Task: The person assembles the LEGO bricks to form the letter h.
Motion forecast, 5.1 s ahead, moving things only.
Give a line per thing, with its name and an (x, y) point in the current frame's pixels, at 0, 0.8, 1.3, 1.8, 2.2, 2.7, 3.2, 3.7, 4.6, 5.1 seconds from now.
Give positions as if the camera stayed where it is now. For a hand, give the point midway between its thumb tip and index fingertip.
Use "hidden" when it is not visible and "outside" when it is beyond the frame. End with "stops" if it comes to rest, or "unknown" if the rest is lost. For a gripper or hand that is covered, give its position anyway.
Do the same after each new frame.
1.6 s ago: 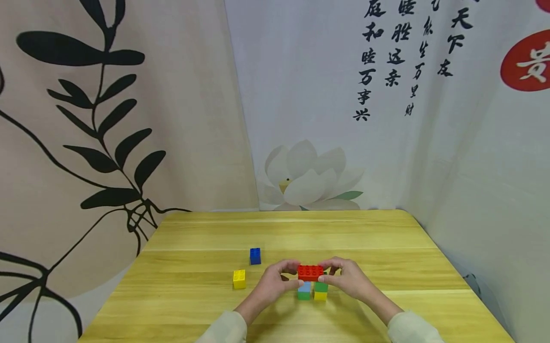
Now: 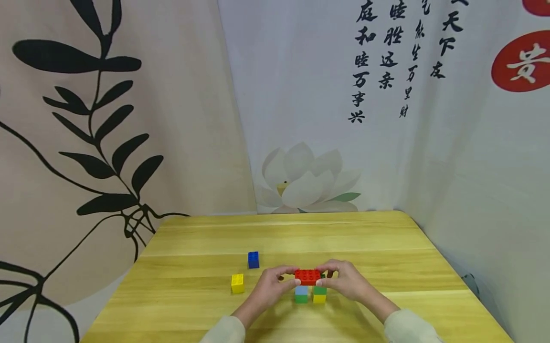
long red LEGO brick: (308, 277) (307, 277) (307, 276) (306, 277) (301, 276) (284, 277) stops
light blue and green LEGO stack: (302, 294) (302, 294) (302, 294) (302, 294) (296, 295) (279, 294) (275, 293) stops
green and yellow LEGO stack: (319, 294) (319, 294) (319, 294) (319, 294) (314, 294) (297, 293) (293, 292) stops
left hand: (296, 274) (296, 274) (295, 274) (295, 274) (290, 274) (274, 274) (269, 272) (267, 271) (229, 264) (228, 278)
right hand: (310, 275) (309, 275) (309, 275) (309, 275) (304, 275) (288, 275) stops

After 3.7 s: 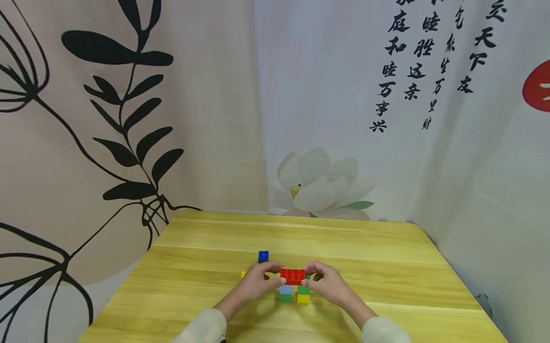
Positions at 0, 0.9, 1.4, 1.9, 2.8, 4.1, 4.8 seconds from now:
yellow square LEGO brick: (243, 274) (243, 274) (243, 274) (249, 280) (254, 257) (283, 260) (288, 266)
left hand: (280, 271) (242, 261) (240, 275) (242, 278) (246, 254) (275, 257) (279, 263)

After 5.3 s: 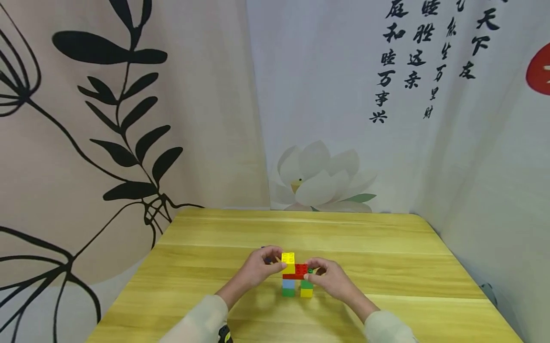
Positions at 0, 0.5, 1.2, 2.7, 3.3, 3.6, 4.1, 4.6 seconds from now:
left hand: (281, 259) (283, 260) (281, 261) (281, 258) (261, 247) (251, 242) (254, 243) (258, 247)

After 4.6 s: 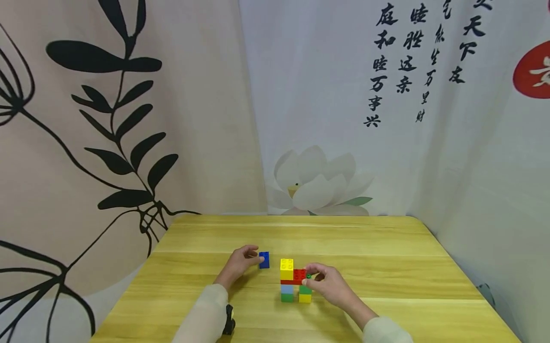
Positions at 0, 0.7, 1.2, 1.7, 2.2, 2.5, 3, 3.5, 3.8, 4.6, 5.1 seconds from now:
dark blue square LEGO brick: (265, 260) (264, 259) (258, 254) (259, 245) (264, 244) (271, 245) (279, 251) (286, 257) stops
left hand: (256, 253) (257, 257) (252, 251) (252, 242) (257, 239) (264, 241) (273, 247) (280, 253) stops

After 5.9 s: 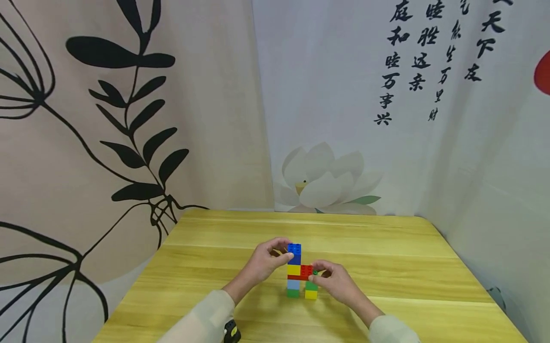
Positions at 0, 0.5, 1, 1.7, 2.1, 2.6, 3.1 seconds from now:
long red LEGO brick: (302, 274) (302, 274) (302, 274) (302, 275) (302, 268) (301, 262) (298, 264)
yellow square LEGO brick: (294, 270) (294, 270) (294, 270) (293, 271) (294, 261) (293, 252) (289, 253)
dark blue square LEGO brick: (295, 254) (294, 255) (293, 256) (293, 254) (294, 244) (293, 235) (289, 238)

